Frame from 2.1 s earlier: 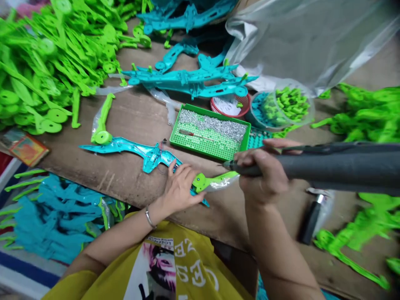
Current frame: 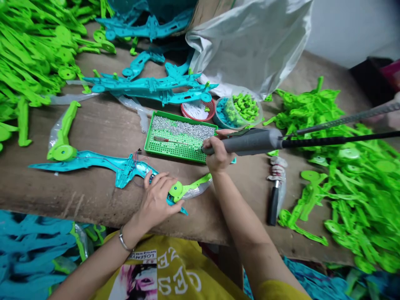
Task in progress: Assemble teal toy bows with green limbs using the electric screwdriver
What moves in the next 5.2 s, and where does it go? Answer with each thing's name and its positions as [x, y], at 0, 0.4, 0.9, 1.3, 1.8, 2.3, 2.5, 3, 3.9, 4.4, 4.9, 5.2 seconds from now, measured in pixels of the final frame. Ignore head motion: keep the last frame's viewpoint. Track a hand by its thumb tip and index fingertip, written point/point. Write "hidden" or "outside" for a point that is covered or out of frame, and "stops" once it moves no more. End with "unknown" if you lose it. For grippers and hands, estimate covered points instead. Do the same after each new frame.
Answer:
grey electric screwdriver: [244, 143] [262, 147] [267, 188] [250, 187] [257, 144] [247, 139] [245, 138] [297, 175] [324, 188] [324, 219] [308, 211] [320, 200]
left hand: [180, 198]/[179, 183] [180, 199]/[179, 183] [181, 198]/[179, 185] [180, 198]/[179, 185] [180, 197]/[178, 183] [180, 197]/[179, 182] [180, 197]/[178, 182] [180, 196]/[179, 184] [191, 198]/[188, 180] [193, 186]/[194, 188] [196, 188]/[196, 191] [199, 195]/[198, 178]
right hand: [213, 136]/[218, 134] [222, 137]/[228, 135] [222, 176]/[229, 172] [206, 182]/[213, 180] [222, 136]/[228, 132] [213, 136]/[220, 134] [212, 135]/[218, 131] [255, 160]/[263, 158] [260, 168]/[266, 164] [247, 190]/[250, 188] [231, 192]/[238, 183] [250, 176]/[260, 170]

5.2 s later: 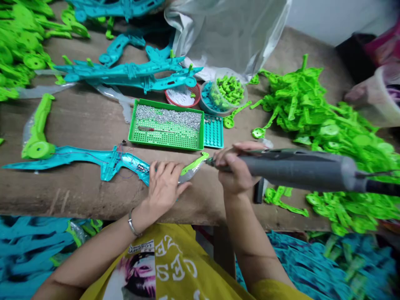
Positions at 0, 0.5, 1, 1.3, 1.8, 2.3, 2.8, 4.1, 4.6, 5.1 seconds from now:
grey electric screwdriver: [288, 168] [268, 148] [254, 138] [247, 138] [221, 131] stops
teal bow half with green limbs: [111, 163] [111, 162] [112, 161] [112, 162] [110, 163] [140, 182] [143, 180] [151, 178] [151, 177] [147, 179]
left hand: [187, 181]/[185, 165] [183, 180]/[182, 171] [185, 181]/[183, 173] [186, 184]/[182, 172] [99, 177]/[104, 166] [132, 188]/[136, 184] [146, 165]/[143, 149] [165, 191]/[170, 180] [172, 171]/[169, 173] [164, 170]/[163, 171]
right hand: [228, 155]/[238, 148] [230, 141]/[238, 139] [218, 143]/[222, 142] [212, 148]/[214, 129] [186, 142]/[196, 132] [184, 177]/[182, 173] [171, 192]/[166, 176] [187, 185]/[184, 181] [182, 182]/[179, 184] [180, 182]/[177, 182]

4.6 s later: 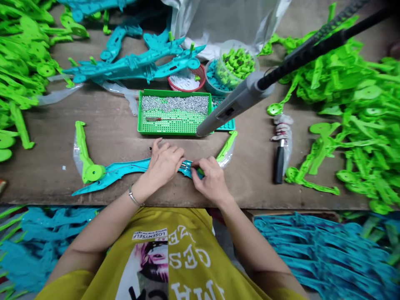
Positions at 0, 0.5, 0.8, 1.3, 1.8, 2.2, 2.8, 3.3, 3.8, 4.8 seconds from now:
teal bow half with green limbs: [164, 165] [160, 167] [159, 167] [156, 166] [157, 166] [157, 167] [158, 167] [158, 168] [158, 168] [154, 166]
left hand: [183, 158]/[181, 160] [175, 157]/[175, 158] [166, 154]/[165, 157] [145, 148]/[151, 143] [158, 156]/[153, 147] [156, 168]/[161, 168] [158, 163]/[167, 158] [158, 170]/[163, 166] [168, 161]/[163, 163] [163, 168]/[164, 169]
right hand: [194, 168]/[192, 170] [192, 168]/[189, 168] [192, 167]/[188, 167] [173, 161]/[166, 159] [173, 164]/[166, 161] [169, 163]/[167, 162] [171, 162]/[167, 162] [170, 163]/[167, 161] [173, 165]/[170, 152] [170, 158]/[167, 155]

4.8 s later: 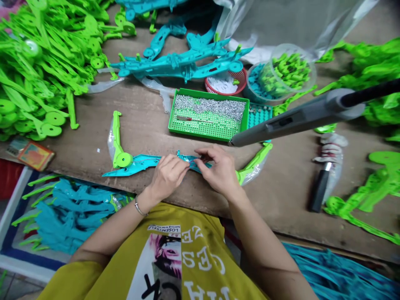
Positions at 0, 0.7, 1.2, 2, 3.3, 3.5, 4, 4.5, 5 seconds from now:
left hand: [188, 167]/[188, 168] [189, 163]/[186, 163] [189, 168]/[193, 167] [189, 161]/[187, 159] [189, 163]/[186, 167] [188, 166]/[189, 166] [190, 178]/[192, 165] [191, 178]/[194, 167] [189, 174]/[193, 166]

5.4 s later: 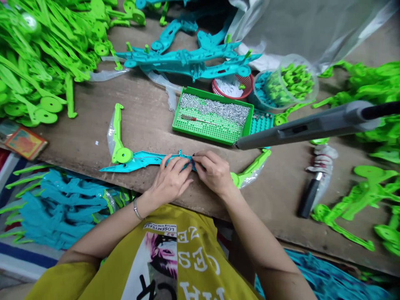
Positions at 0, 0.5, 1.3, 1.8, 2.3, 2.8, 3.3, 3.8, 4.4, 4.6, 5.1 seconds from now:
right hand: [198, 161]/[190, 162] [195, 160]/[192, 162] [195, 161]/[193, 163] [192, 153]/[192, 155] [203, 168]/[197, 167] [201, 172]/[192, 164] [201, 169]/[193, 165] [243, 171]/[237, 170] [206, 173]/[200, 169] [207, 172]/[199, 169] [194, 87]/[185, 79]

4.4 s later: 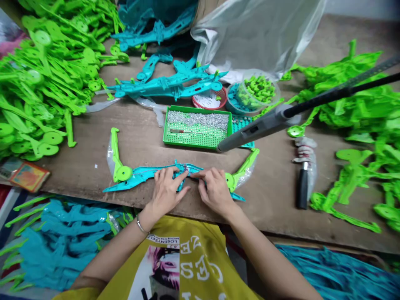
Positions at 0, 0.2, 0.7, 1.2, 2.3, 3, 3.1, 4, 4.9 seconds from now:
teal bow half with green limbs: [178, 172] [178, 172] [178, 172] [176, 171] [169, 178] [171, 174] [171, 176] [169, 178] [162, 186]
teal bow cover half: [162, 83] [162, 83] [162, 83] [161, 82] [234, 190] [200, 167] [189, 166] [178, 174] [171, 180]
left hand: [187, 186]/[188, 172] [186, 185]/[188, 172] [187, 185]/[187, 172] [185, 184]/[187, 171] [178, 187]/[178, 178] [178, 186]/[181, 176] [179, 187]/[180, 178] [181, 194]/[179, 185] [110, 175]/[108, 170]
right hand: [201, 180]/[194, 177] [202, 179]/[194, 178] [176, 109]/[168, 103] [172, 78]/[165, 80] [250, 207]/[236, 191] [213, 181]/[202, 162] [202, 178]/[191, 161] [184, 181]/[177, 166] [179, 186]/[174, 167]

